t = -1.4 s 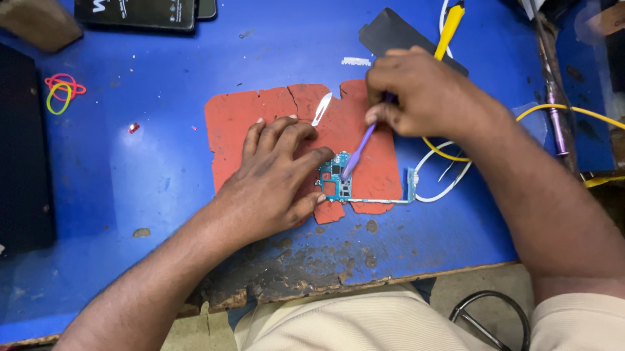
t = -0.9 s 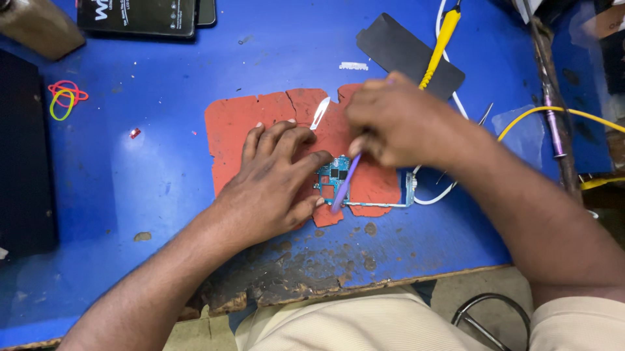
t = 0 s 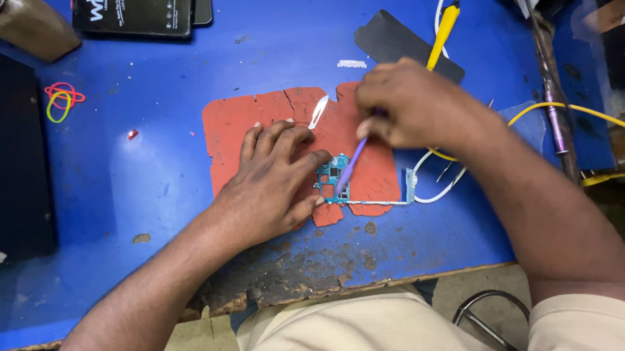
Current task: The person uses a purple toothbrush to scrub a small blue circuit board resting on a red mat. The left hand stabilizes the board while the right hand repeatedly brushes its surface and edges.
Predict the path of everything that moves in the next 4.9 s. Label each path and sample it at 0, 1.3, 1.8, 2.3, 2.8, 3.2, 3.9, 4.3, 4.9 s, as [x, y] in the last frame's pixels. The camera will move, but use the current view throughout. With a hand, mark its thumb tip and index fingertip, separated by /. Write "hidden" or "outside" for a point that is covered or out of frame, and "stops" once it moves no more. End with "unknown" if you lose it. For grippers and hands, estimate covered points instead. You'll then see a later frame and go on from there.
purple toothbrush: [359, 149] [350, 151] [360, 143] [345, 154] [363, 142] [357, 145] [356, 148] [344, 156] [370, 144]
right hand: [359, 138]/[373, 118] [366, 139]/[382, 114] [365, 143]/[386, 115] [365, 147]/[391, 119] [369, 141]/[391, 117] [367, 141]/[389, 118] [370, 142]/[393, 119] [360, 146]/[383, 121] [379, 144]/[400, 119]

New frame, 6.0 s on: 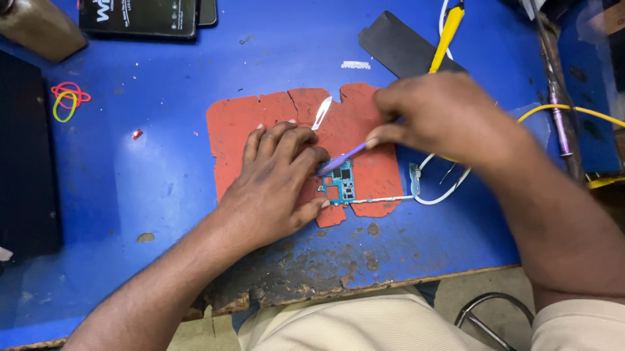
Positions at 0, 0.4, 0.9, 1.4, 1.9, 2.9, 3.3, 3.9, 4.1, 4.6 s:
purple toothbrush: [358, 148] [355, 167] [377, 152] [355, 188] [382, 155] [362, 167] [362, 167] [347, 170] [371, 155] [348, 169]
left hand: [321, 207]/[322, 153] [321, 207]/[323, 154] [318, 208]/[323, 153] [320, 205]/[323, 150] [326, 203]/[325, 150] [321, 215]/[312, 165] stops
right hand: [371, 143]/[395, 117] [378, 151]/[397, 123] [376, 152]/[396, 123] [367, 167]/[378, 140] [393, 139]/[402, 116] [389, 164]/[394, 142] [381, 170]/[387, 149] [376, 171]/[380, 151] [378, 165]/[381, 148] [374, 170]/[383, 150]

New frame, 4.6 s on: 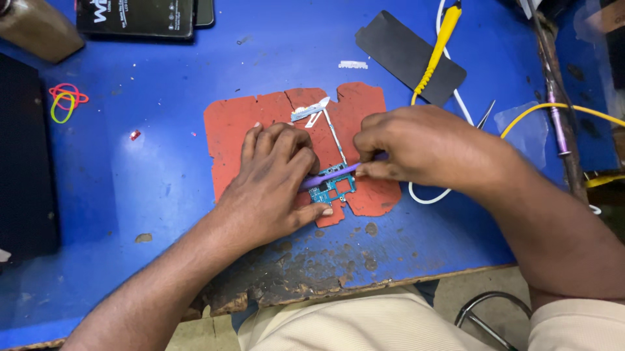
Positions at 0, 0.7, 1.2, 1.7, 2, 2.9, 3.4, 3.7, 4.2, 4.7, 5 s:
purple toothbrush: [346, 171] [346, 170] [371, 157] [348, 173] [353, 171] [371, 158] [350, 168] [350, 163] [362, 156] [358, 156] [369, 154]
right hand: [372, 172]/[381, 152] [376, 172]/[386, 153] [380, 168]/[385, 149] [374, 175]/[382, 155] [380, 173]/[387, 155] [379, 169]/[385, 150] [379, 169]/[386, 150] [386, 162]/[391, 145] [376, 161]/[382, 144] [379, 163]/[383, 146] [381, 163]/[383, 145]

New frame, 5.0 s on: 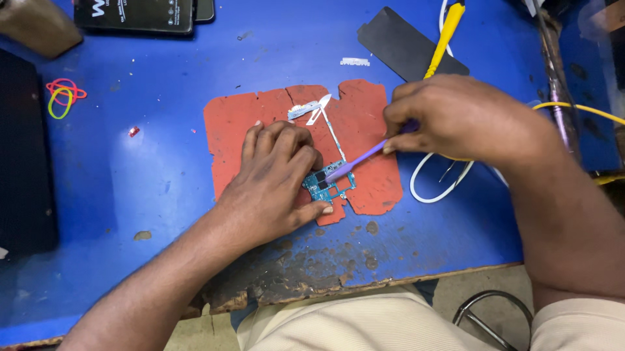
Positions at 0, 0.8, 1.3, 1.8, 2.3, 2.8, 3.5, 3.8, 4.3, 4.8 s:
purple toothbrush: [370, 153] [348, 171] [365, 157] [360, 153] [355, 167] [364, 156] [361, 155] [367, 148] [346, 170] [370, 155]

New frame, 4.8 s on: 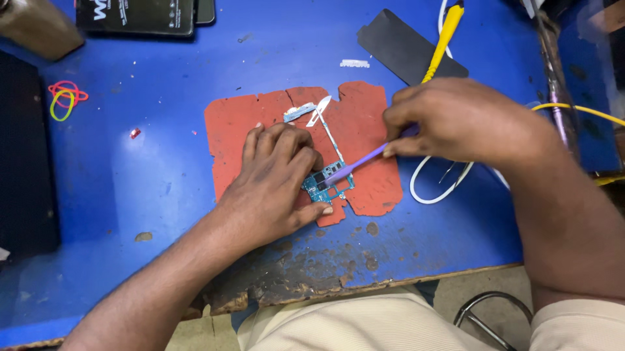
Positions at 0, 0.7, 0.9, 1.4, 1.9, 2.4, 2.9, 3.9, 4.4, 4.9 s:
purple toothbrush: [371, 156] [368, 153] [347, 167] [367, 153] [353, 165] [359, 162] [354, 159] [354, 156] [351, 161] [361, 153]

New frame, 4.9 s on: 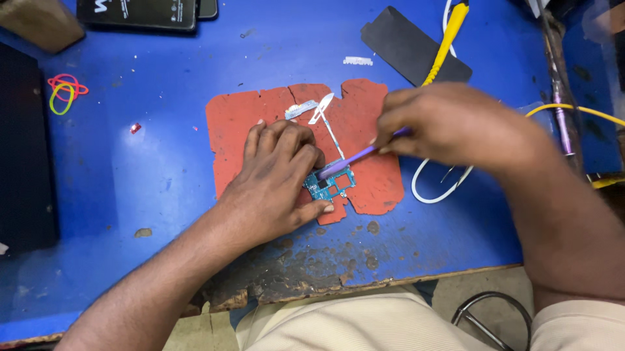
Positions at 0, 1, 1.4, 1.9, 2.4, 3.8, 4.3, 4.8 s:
purple toothbrush: [363, 153] [374, 151] [371, 153] [352, 174] [366, 155] [368, 149] [350, 163] [365, 157]

